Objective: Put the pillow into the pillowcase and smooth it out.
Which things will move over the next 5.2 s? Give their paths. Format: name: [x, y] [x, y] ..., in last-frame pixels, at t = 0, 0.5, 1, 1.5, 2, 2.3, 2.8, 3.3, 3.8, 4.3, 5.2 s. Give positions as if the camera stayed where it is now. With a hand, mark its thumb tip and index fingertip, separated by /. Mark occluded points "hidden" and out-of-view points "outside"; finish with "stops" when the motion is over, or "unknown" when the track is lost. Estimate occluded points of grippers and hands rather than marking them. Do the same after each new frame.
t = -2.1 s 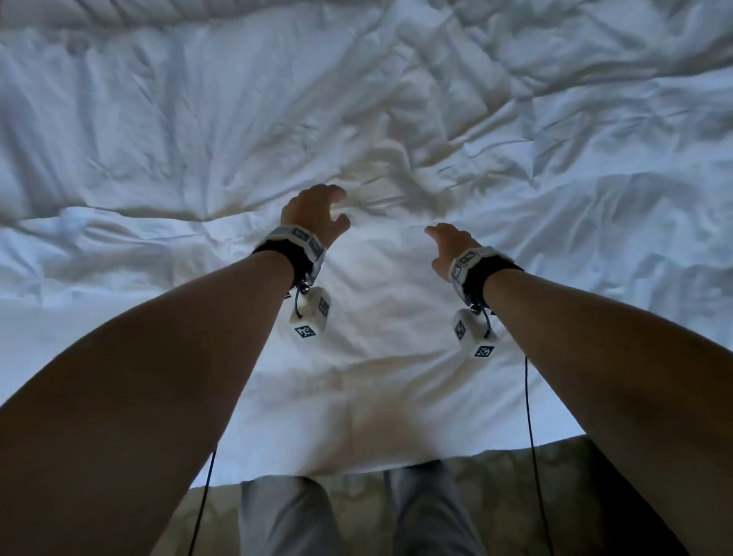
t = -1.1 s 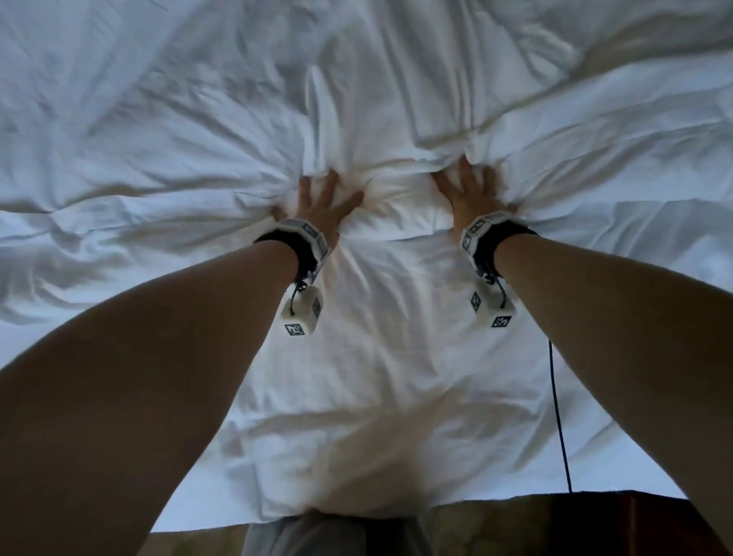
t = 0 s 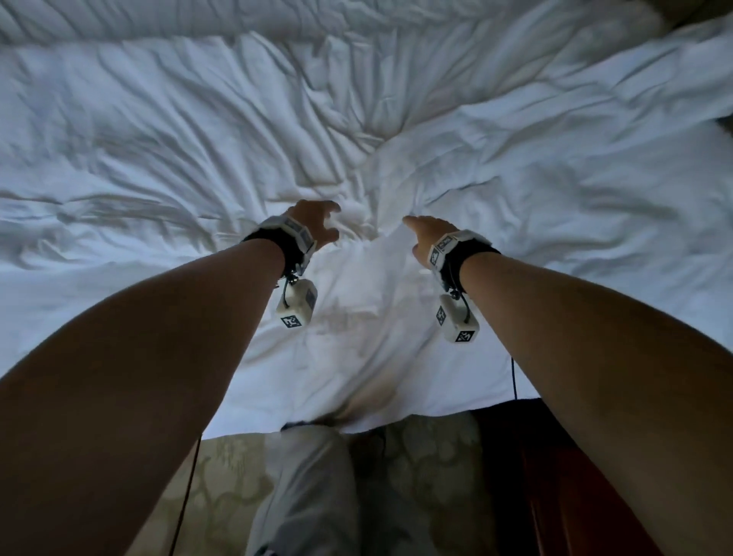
white duvet: [332, 189] [332, 189] [332, 189] [509, 80] [559, 54] [562, 69] [535, 113] [535, 113] [552, 206] [534, 221] [512, 146]
left hand: [334, 231]/[335, 207] [438, 154]/[436, 128] [508, 129]/[504, 98] [575, 150]/[581, 104] [634, 125]/[621, 120] [646, 139]/[637, 120] [707, 203]/[697, 172] outside [683, 344]/[708, 295] [688, 343]/[701, 313] outside
right hand: [424, 242]/[408, 213] [522, 185]/[510, 159] [587, 153]/[576, 117] [648, 110]/[646, 92] [730, 101]/[726, 114] outside/[721, 127] outside outside [723, 339]/[728, 332] [713, 370]/[706, 366] outside

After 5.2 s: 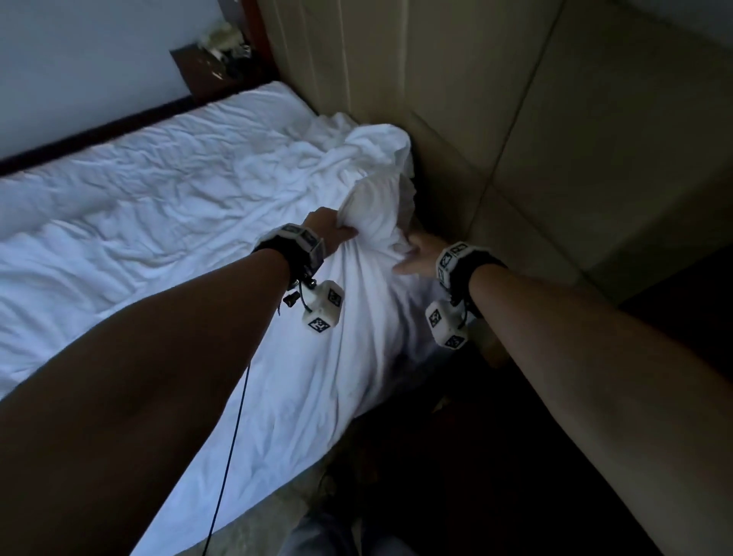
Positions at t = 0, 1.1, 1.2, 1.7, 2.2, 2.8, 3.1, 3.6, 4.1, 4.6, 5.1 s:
white duvet: [172, 246] [106, 274] [100, 275] [47, 333] outside [73, 193] [94, 217] [240, 190] [268, 138] [280, 186] [280, 195]
left hand: [354, 231]/[338, 235] [302, 210]/[293, 217] [289, 209]/[281, 218] [225, 249]/[217, 243] [156, 114]/[162, 123] [213, 139]/[210, 146] [203, 178]/[204, 184] [224, 69]/[233, 73] [237, 24]/[234, 26] [279, 123]/[278, 129] [286, 132]/[285, 132]
right hand: [392, 270]/[403, 243] [314, 252]/[337, 216] [302, 224]/[332, 238] [236, 150]/[256, 153] [275, 49]/outside [274, 91]/[286, 91] [288, 110]/[303, 115] [339, 49]/[339, 43] outside [311, 107]/[327, 86] [312, 124]/[317, 122]

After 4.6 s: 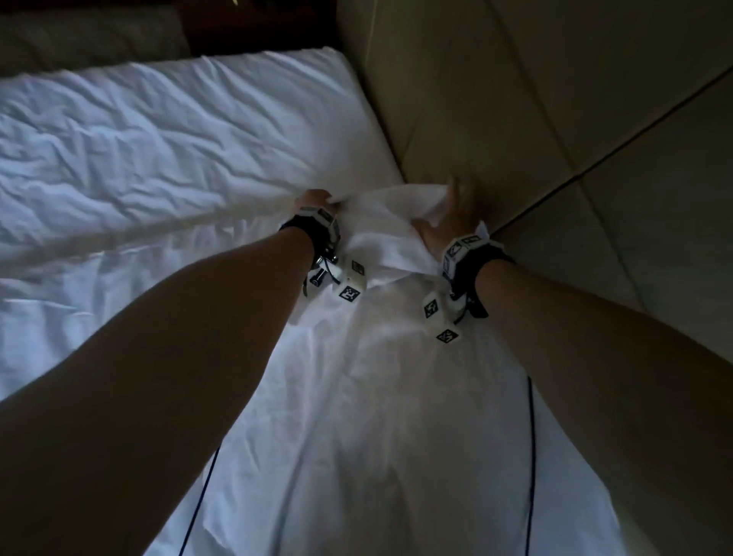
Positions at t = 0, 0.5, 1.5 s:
white duvet: [309, 355] [305, 362] outside
left hand: [333, 210]/[328, 214] [343, 230]/[338, 216] outside
right hand: [411, 216]/[455, 178] [404, 254]/[409, 236] outside

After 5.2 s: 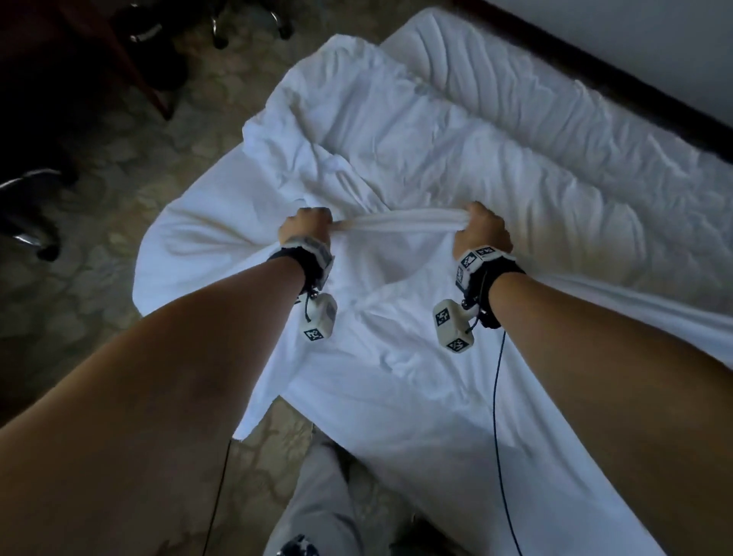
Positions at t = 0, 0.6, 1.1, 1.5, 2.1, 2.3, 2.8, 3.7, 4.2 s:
white duvet: [527, 252] [513, 242] [415, 238] [345, 243] [348, 204] [321, 171] [273, 98] [319, 144] [357, 98]
left hand: [315, 233]/[326, 226] [344, 200]/[340, 195] [255, 302]/[252, 291] [270, 354]/[247, 306] [222, 302]/[205, 278] [141, 268]/[144, 259] [24, 54]/[40, 51] outside outside
right hand: [470, 229]/[463, 214] [413, 226]/[417, 200] [320, 303]/[285, 292] [285, 311]/[260, 296] [237, 245]/[228, 238] [182, 242]/[189, 219] [157, 71]/[159, 62] outside [310, 18]/[321, 28]

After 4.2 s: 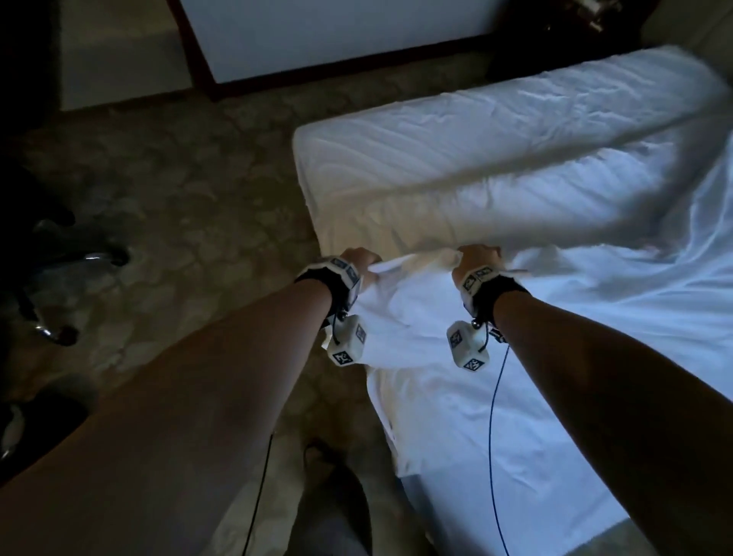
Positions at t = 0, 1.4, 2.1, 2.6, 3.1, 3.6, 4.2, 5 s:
white duvet: [584, 281] [529, 205] [475, 255] [449, 273] [446, 257] [443, 212] [677, 254] [677, 254]
left hand: [379, 277]/[380, 274] [376, 182]/[369, 173] [374, 238]/[369, 206] [373, 239]/[364, 209] [357, 224]/[349, 219] [331, 205]/[345, 202] outside/[311, 0] outside
right hand: [464, 264]/[459, 259] [413, 203]/[421, 197] [390, 305]/[423, 336] [388, 317]/[366, 340] [367, 304]/[359, 314] [330, 279]/[334, 289] [293, 79]/[308, 90] outside

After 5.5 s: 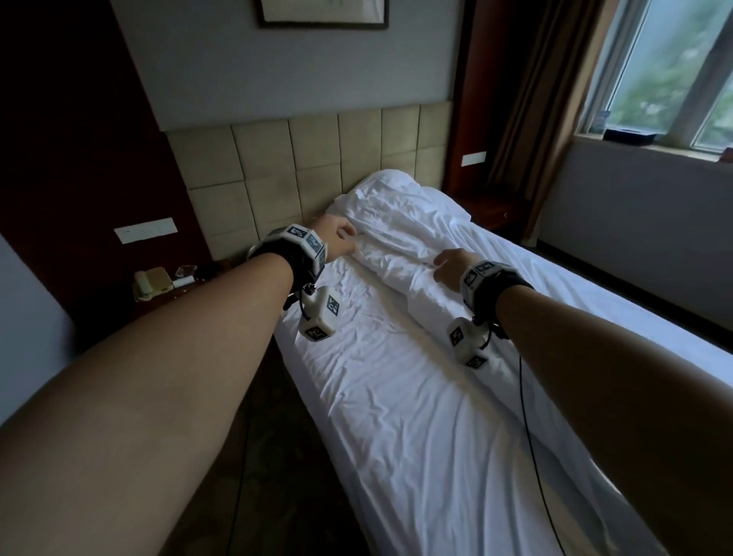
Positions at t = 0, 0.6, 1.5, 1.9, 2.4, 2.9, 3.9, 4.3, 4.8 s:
white duvet: [441, 252] [441, 252] [441, 252] [441, 252] [465, 271] [458, 282] [432, 257] [447, 256] [481, 298]
left hand: [356, 243]/[353, 232] [333, 200]/[336, 193] [391, 212]/[396, 208] [415, 232]/[421, 228] [422, 261]/[435, 251] [423, 271]/[431, 272] [393, 274]/[398, 271] [427, 286]/[438, 279] [453, 325]/[477, 317]
right hand: [438, 271]/[435, 261] [388, 227]/[395, 221] [426, 237]/[435, 235] [440, 262]/[452, 260] [455, 286]/[476, 273] [457, 300]/[469, 295] [422, 301]/[429, 296] [447, 320]/[462, 315] [513, 358]/[525, 344]

